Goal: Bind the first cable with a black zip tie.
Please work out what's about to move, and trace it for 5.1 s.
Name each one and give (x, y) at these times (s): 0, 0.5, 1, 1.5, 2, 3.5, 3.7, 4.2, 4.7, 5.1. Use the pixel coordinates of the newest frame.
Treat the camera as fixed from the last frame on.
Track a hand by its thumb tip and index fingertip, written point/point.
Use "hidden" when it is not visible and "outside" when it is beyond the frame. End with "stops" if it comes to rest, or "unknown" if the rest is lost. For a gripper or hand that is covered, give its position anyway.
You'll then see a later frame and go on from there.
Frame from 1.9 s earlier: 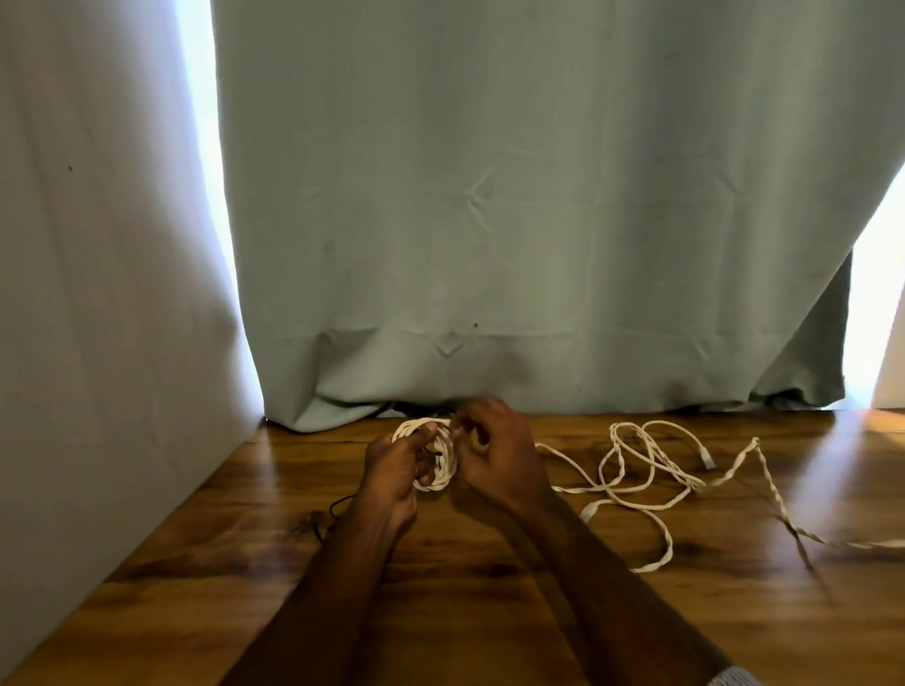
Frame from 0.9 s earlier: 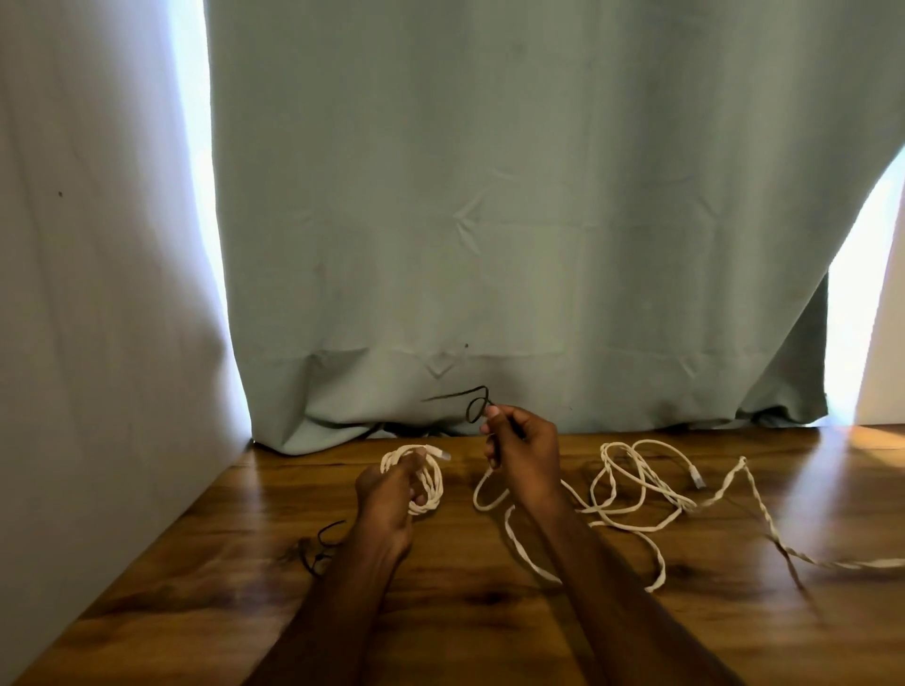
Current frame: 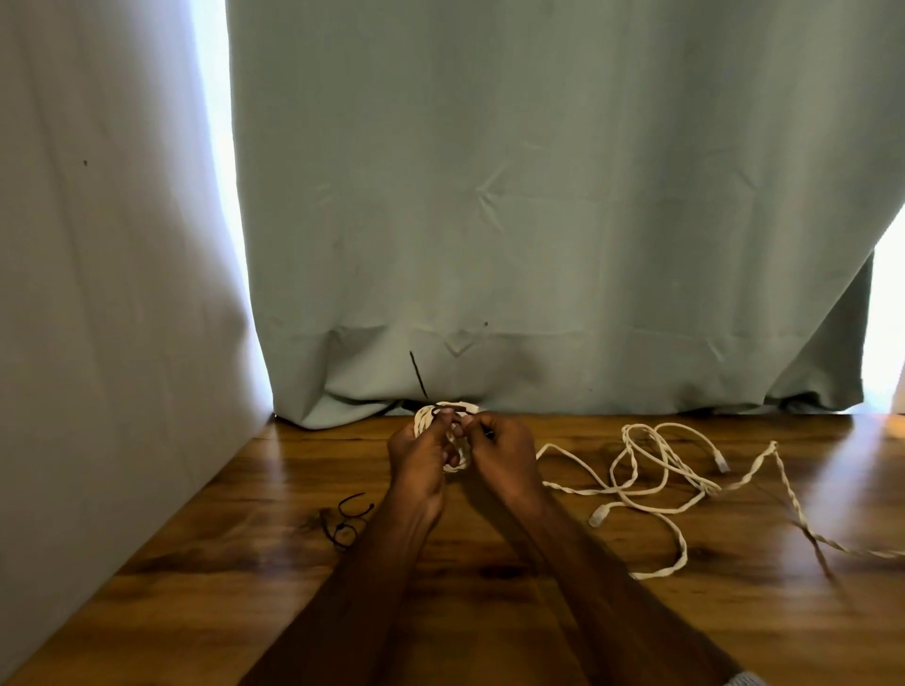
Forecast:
coiled white cable: (445, 433) (433, 435) (422, 437) (429, 437) (423, 438) (443, 425) (453, 423) (466, 429) (464, 453) (467, 455)
black zip tie: (433, 402) (451, 426) (437, 421) (448, 416) (459, 412) (441, 443) (444, 430) (453, 396) (445, 407) (450, 404)
left hand: (451, 418)/(451, 419) (437, 418)/(435, 423) (426, 431)/(428, 423) (440, 430)/(440, 428) (428, 418)/(423, 425) (407, 406)/(417, 421) (429, 409)/(432, 406) (459, 405)/(472, 426) (453, 411)/(463, 422) (459, 414)/(462, 431)
right hand: (468, 419)/(455, 432) (475, 440)/(473, 428) (477, 424)/(469, 422) (446, 442)/(431, 421) (503, 405)/(491, 405) (451, 447)/(464, 449) (450, 434)/(461, 437) (472, 432)/(453, 443) (518, 380)/(472, 390) (544, 364)/(474, 381)

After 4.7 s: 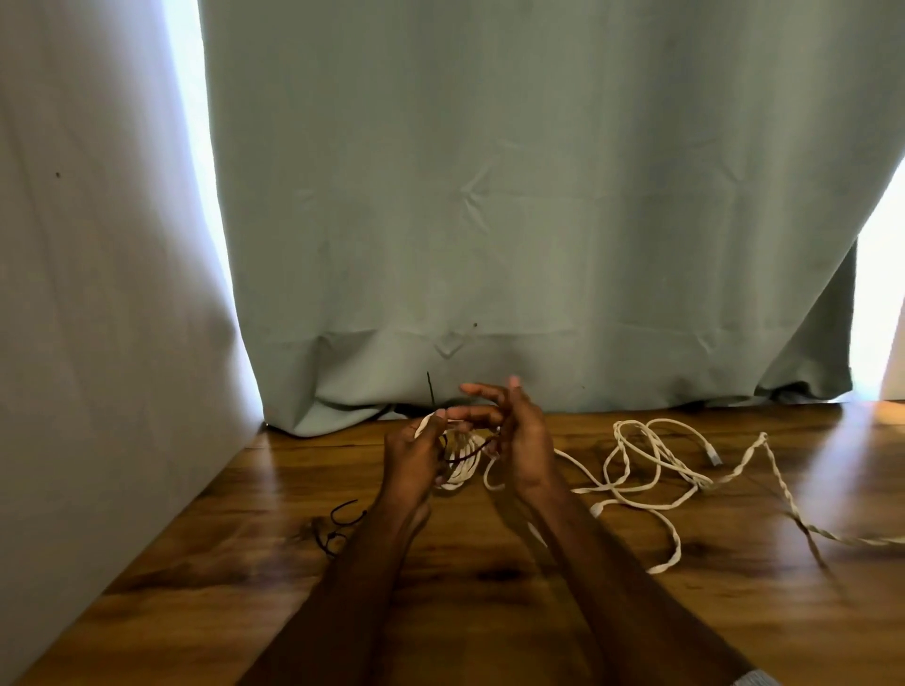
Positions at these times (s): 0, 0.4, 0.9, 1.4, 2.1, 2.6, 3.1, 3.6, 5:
coiled white cable: (455, 455) (459, 458) (485, 465) (488, 478) (486, 480) (464, 487) (487, 467) (483, 460) (456, 483)
black zip tie: (436, 410) (440, 407) (482, 417) (487, 416) (481, 422) (455, 444) (487, 417) (492, 412) (460, 505)
left hand: (443, 414)/(454, 425) (449, 416)/(452, 434) (484, 425)/(492, 440) (486, 439)/(489, 461) (483, 442)/(486, 458) (453, 449)/(457, 453) (476, 413)/(493, 421) (476, 417)/(484, 422) (453, 427)/(459, 433)
right hand: (507, 380)/(461, 393) (531, 363)/(462, 383) (481, 403)/(475, 411) (494, 385)/(494, 386) (486, 401)/(482, 397) (461, 452)/(451, 445) (482, 405)/(478, 407) (481, 404)/(483, 410) (449, 459)/(440, 455)

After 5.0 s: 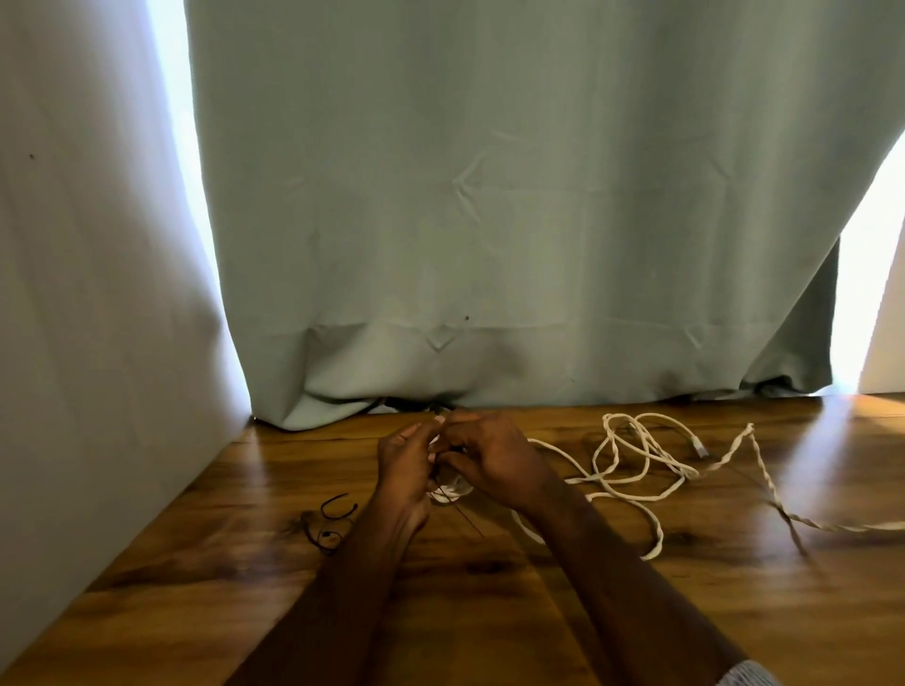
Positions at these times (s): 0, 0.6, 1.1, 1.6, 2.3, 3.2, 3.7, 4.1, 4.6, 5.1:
coiled white cable: (448, 477) (439, 465) (444, 463) (448, 455) (437, 448) (463, 452) (476, 462) (499, 480) (486, 467) (481, 480)
black zip tie: (452, 498) (436, 437) (445, 458) (445, 434) (434, 424) (454, 424) (471, 420) (497, 412) (502, 397) (479, 412)
left hand: (445, 421)/(452, 427) (433, 415)/(440, 418) (441, 414)/(451, 415) (439, 415)/(443, 427) (424, 409)/(429, 414) (450, 413)/(458, 419) (466, 419)/(472, 430) (495, 434)/(499, 448) (476, 421)/(483, 434) (471, 438)/(480, 453)
right hand: (441, 453)/(432, 449) (437, 438)/(434, 424) (443, 449)/(439, 449) (449, 448)/(443, 454) (446, 439)/(436, 443) (462, 430)/(455, 404) (476, 417)/(468, 407) (497, 404)/(496, 409) (510, 386)/(506, 390) (475, 401)/(473, 403)

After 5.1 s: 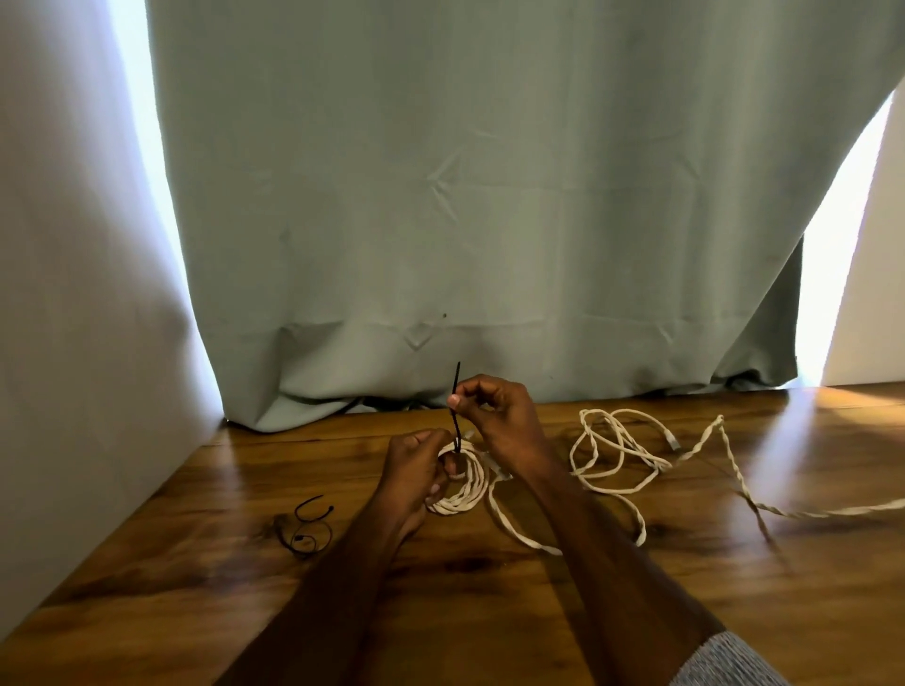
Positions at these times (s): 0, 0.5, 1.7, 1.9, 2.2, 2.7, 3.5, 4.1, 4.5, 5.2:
coiled white cable: (458, 478) (428, 460) (439, 457) (448, 459) (464, 464) (463, 474) (456, 457) (464, 451) (467, 450) (457, 455)
black zip tie: (455, 410) (422, 432) (431, 426) (440, 429) (459, 431) (466, 431) (462, 416) (467, 415) (469, 413) (457, 414)
left hand: (448, 436)/(457, 451) (417, 421)/(422, 435) (425, 415)/(432, 428) (433, 416)/(444, 427) (453, 420)/(466, 432) (466, 432)/(475, 448) (456, 412)/(465, 421) (464, 408)/(474, 411) (464, 406)/(478, 410) (452, 406)/(462, 413)
right hand: (451, 399)/(450, 401) (421, 458)/(413, 447) (447, 418)/(433, 420) (451, 424)/(438, 417) (461, 434)/(461, 420) (465, 415)/(463, 417) (466, 389)/(460, 391) (477, 397)/(473, 388) (478, 394)/(473, 384) (464, 397)/(457, 383)

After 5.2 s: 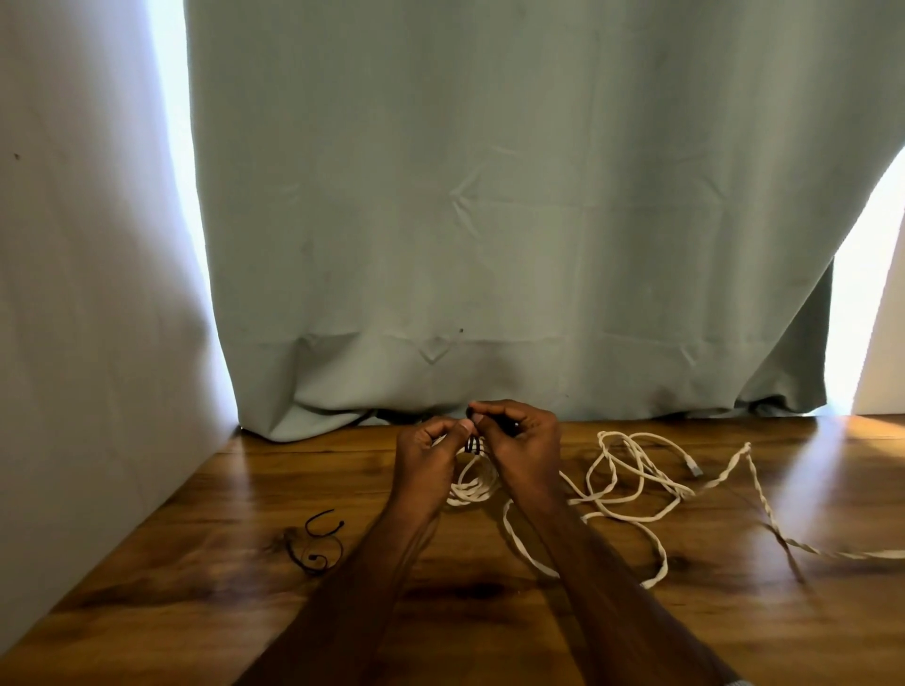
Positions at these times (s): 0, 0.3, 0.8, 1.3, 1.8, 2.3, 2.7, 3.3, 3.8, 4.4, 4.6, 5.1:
coiled white cable: (471, 474) (469, 473) (474, 472) (483, 476) (476, 468) (449, 464) (443, 453) (433, 435) (382, 446) (151, 540) (142, 553) (180, 547)
black zip tie: (472, 431) (470, 434) (477, 425) (487, 425) (486, 425) (458, 434) (467, 433) (458, 428) (379, 451) (129, 598) (120, 604) (132, 588)
left hand: (467, 423)/(478, 431) (465, 423)/(474, 432) (478, 429)/(472, 396) (469, 420)/(489, 432) (476, 442)/(486, 445) (452, 456)/(460, 458) (456, 452)/(463, 448) (444, 453)/(446, 449) (380, 456)/(386, 445) (116, 557)/(144, 552) (109, 564)/(125, 545) (189, 511)/(192, 511)
right hand: (479, 414)/(473, 400) (470, 411)/(465, 403) (479, 401)/(479, 399) (500, 384)/(497, 388) (496, 387)/(490, 391) (460, 418)/(461, 401) (458, 439)/(451, 442) (447, 440)/(444, 452) (385, 465)/(376, 443) (163, 565)/(178, 531) (148, 579)/(165, 548) (208, 529)/(209, 506)

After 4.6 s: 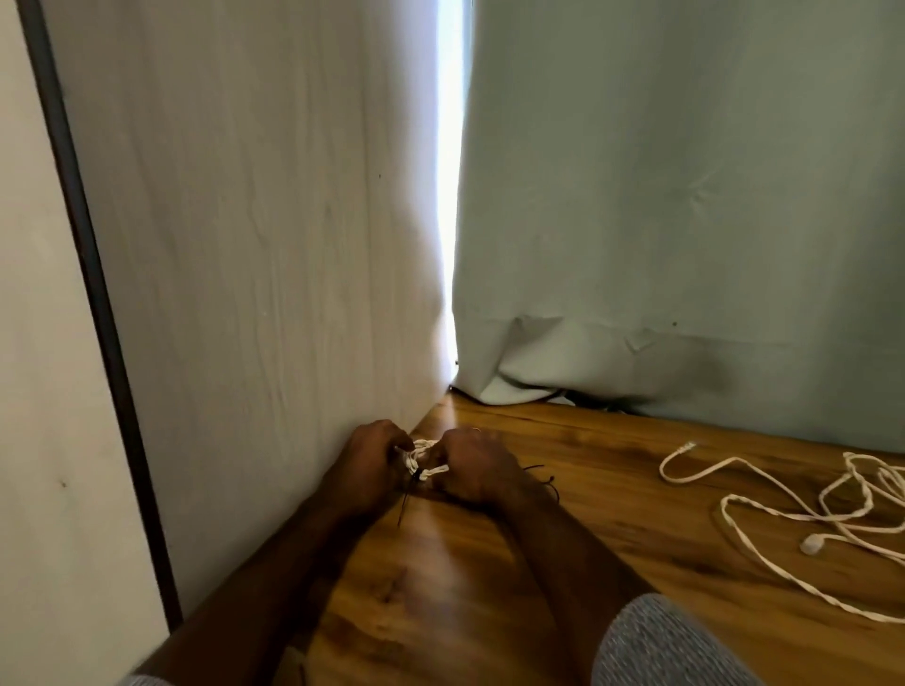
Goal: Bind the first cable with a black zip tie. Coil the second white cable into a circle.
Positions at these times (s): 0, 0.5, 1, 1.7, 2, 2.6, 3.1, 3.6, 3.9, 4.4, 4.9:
coiled white cable: (423, 460) (451, 461) stops
black zip tie: (407, 491) (415, 482) (423, 473) (423, 473) (423, 473) (423, 473) (423, 473) (423, 473) (423, 473) hidden hidden
loose tangled white cable: (848, 521) (848, 521) (848, 521) (873, 522) (867, 518) (821, 521) (815, 512) (808, 518) (789, 487) (772, 491) (760, 483)
left hand: (399, 462)/(407, 452) (448, 439)/(449, 439) (647, 451)/(656, 456) (688, 483)/(690, 474) (694, 489)/(692, 458) (711, 509)/(713, 498) (736, 473)/(731, 472) (732, 519)/(730, 473) (732, 470)/(747, 449) (746, 418)/(748, 453) (728, 412)/(731, 449)
right hand: (421, 480)/(427, 462) (465, 454)/(463, 438) (667, 466)/(658, 465) (764, 490)/(743, 458) (809, 524)/(777, 504) outside/(901, 544) (832, 544)/(831, 529) (868, 510)/(883, 508) (852, 485)/(851, 472) (862, 465)/(873, 459) (893, 448)/(882, 423)

